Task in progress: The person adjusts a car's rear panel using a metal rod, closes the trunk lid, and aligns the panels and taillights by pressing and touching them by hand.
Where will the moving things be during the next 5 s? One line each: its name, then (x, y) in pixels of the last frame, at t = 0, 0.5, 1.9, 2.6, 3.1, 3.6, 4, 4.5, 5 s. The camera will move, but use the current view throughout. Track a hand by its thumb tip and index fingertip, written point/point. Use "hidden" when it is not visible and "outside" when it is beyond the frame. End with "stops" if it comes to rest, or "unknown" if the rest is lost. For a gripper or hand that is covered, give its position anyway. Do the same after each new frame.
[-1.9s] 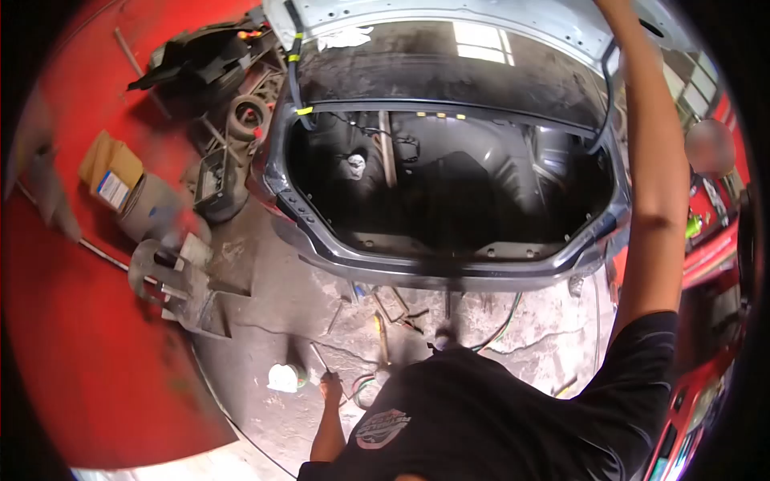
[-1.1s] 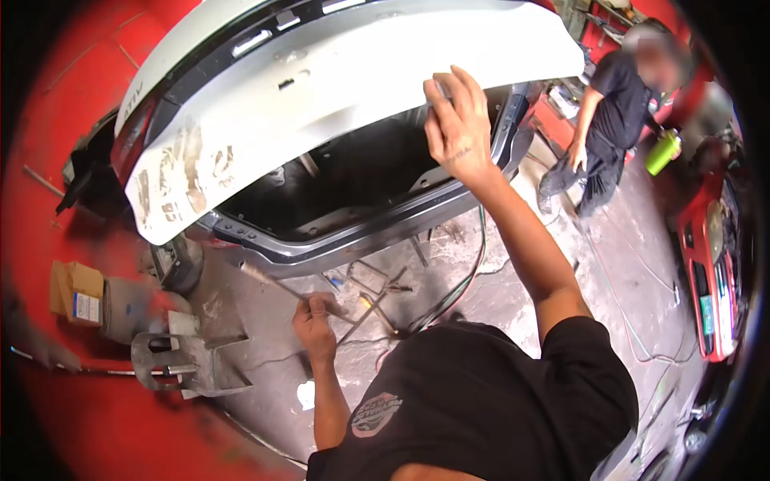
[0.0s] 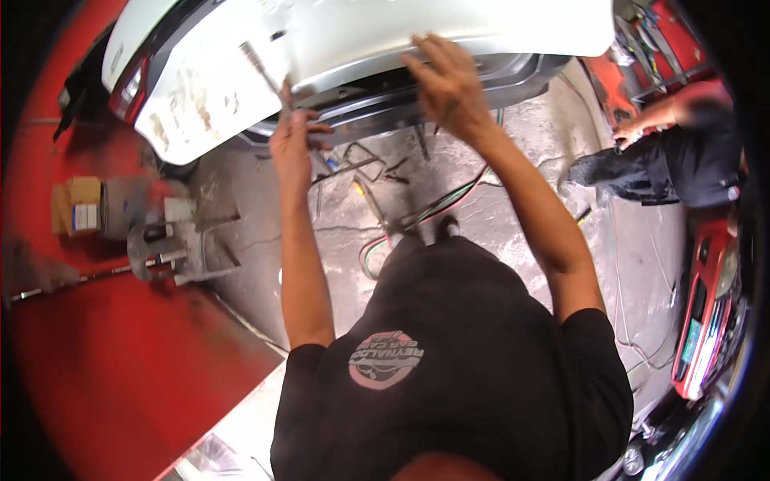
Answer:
white car trunk lid: (325, 22) (341, 46) (342, 18) (353, 29) (360, 35) stops
metal T-handle socket wrench rod: (279, 96) (307, 89) (344, 143) (337, 212) (321, 207) (350, 197) (434, 194) (545, 156) (546, 151)
left hand: (298, 113)/(311, 104) (314, 119)/(321, 122) (345, 159)/(338, 148) (345, 224)/(348, 229) (329, 206)/(338, 209) (351, 191)/(365, 194) (403, 171)/(412, 182) (685, 102)/(663, 146) unknown
right hand: (429, 80)/(412, 57) (412, 52)/(396, 39) outside (367, 33)/(345, 10) (369, 135)/(353, 116) (399, 226)/(399, 222) (471, 204)/(471, 207) (536, 173)/(532, 171) (538, 171)/(534, 171)

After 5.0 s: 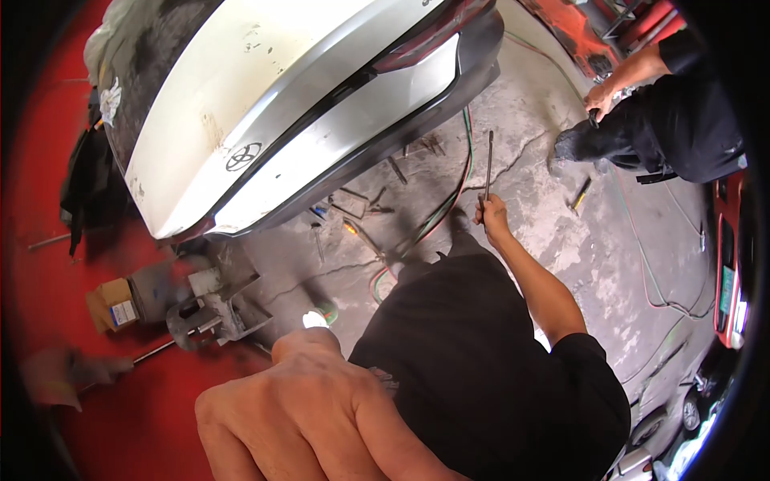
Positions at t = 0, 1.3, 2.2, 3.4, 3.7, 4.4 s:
metal T-handle socket wrench rod: (488, 172) (431, 263) (339, 284) (302, 274) (268, 289) (264, 311)
left hand: outside (386, 366)/(386, 368) (344, 357)/(347, 357) (140, 247)/(137, 243) (148, 230)/(146, 220) (152, 238)/(148, 224)
right hand: (483, 201)/(479, 201) (440, 268)/(445, 273) (347, 285)/(349, 284) (307, 281)/(307, 286) (268, 295)/(269, 299) (260, 320)/(257, 323)

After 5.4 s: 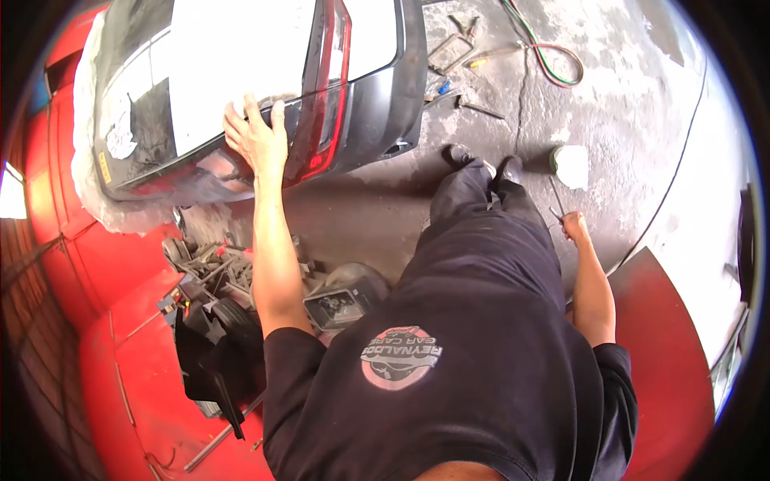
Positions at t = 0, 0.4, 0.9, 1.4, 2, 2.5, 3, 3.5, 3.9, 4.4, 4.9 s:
metal T-handle socket wrench rod: (558, 202) (550, 194) (540, 176) (546, 219) (538, 198) (550, 204) (540, 198) (500, 225) (454, 225) (367, 147) (363, 140)
left hand: (281, 105)/(248, 91) (266, 89)/(245, 73) (264, 91)/(243, 76) (267, 90)/(244, 72) (275, 88)/(243, 71) (276, 89)/(242, 73) (275, 89)/(241, 76) (266, 107)/(242, 83) stops
right hand: (564, 216)/(561, 223) (557, 212)/(555, 220) (546, 196)/(546, 204) (545, 234)/(543, 242) (541, 213)/(541, 220) (558, 219)/(555, 227) (549, 214)/(546, 222) (508, 239)/(502, 245) (457, 237)/(450, 236) (374, 190)/(384, 170) (371, 187)/(384, 167)

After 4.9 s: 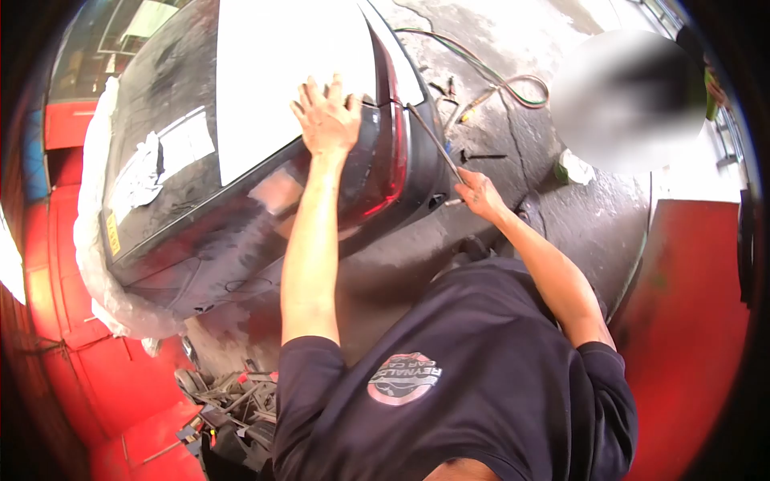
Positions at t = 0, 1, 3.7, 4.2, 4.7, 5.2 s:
metal T-handle socket wrench rod: (438, 146) (436, 144) hidden hidden hidden (519, 155)

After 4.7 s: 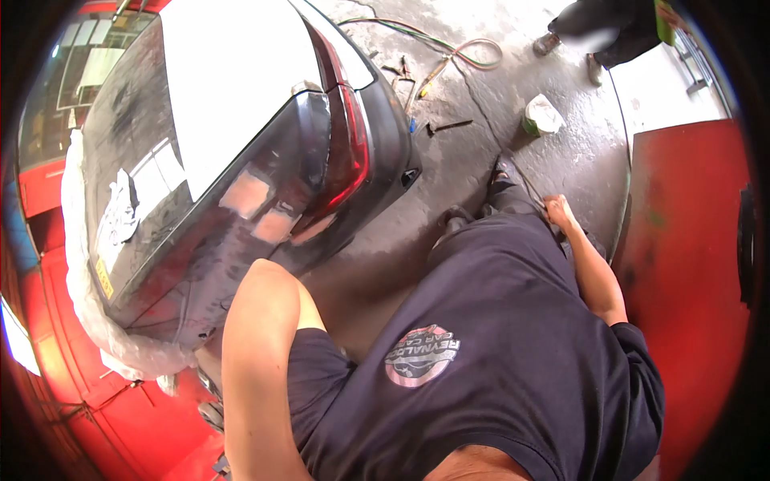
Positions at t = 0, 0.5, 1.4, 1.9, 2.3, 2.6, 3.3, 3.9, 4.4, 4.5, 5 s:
metal T-handle socket wrench rod: hidden (474, 108) (414, 68) (412, 67) (450, 85) (434, 81) (428, 76) (563, 144) (540, 140) (539, 135) (547, 143)

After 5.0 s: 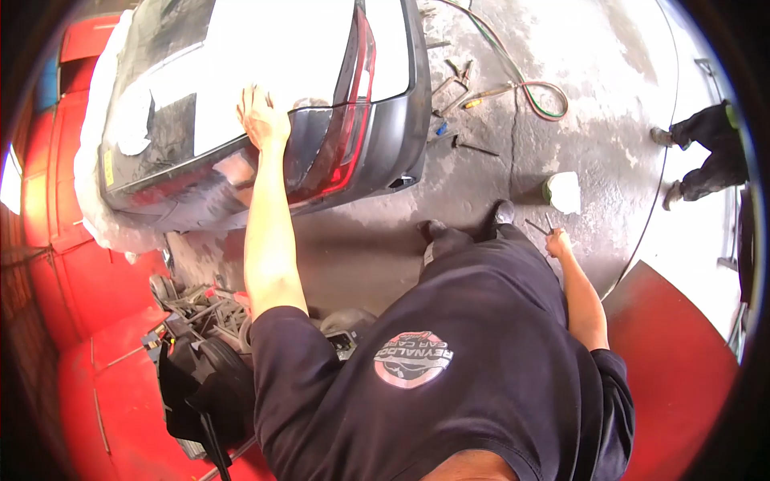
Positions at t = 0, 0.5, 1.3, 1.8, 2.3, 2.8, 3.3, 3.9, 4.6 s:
metal T-handle socket wrench rod: (540, 228) (535, 220) (511, 251) (509, 273) (517, 255) (538, 240) (544, 239) (538, 233) (545, 250)
left hand: (274, 90)/(263, 84) (272, 91)/(263, 86) (282, 92)/(265, 75) (306, 95)/(277, 71) (308, 87)/(285, 62) (306, 82)/(288, 59) (298, 82)/(281, 64) (302, 79)/(286, 59) (305, 77)/(285, 58)
right hand: (548, 240)/(550, 243) (540, 233)/(544, 232) (517, 262)/(516, 259) (505, 281)/(508, 282) (519, 265)/(518, 263) (539, 253)/(539, 254) (550, 250)/(549, 247) (545, 245)/(545, 244) (548, 262)/(546, 259)

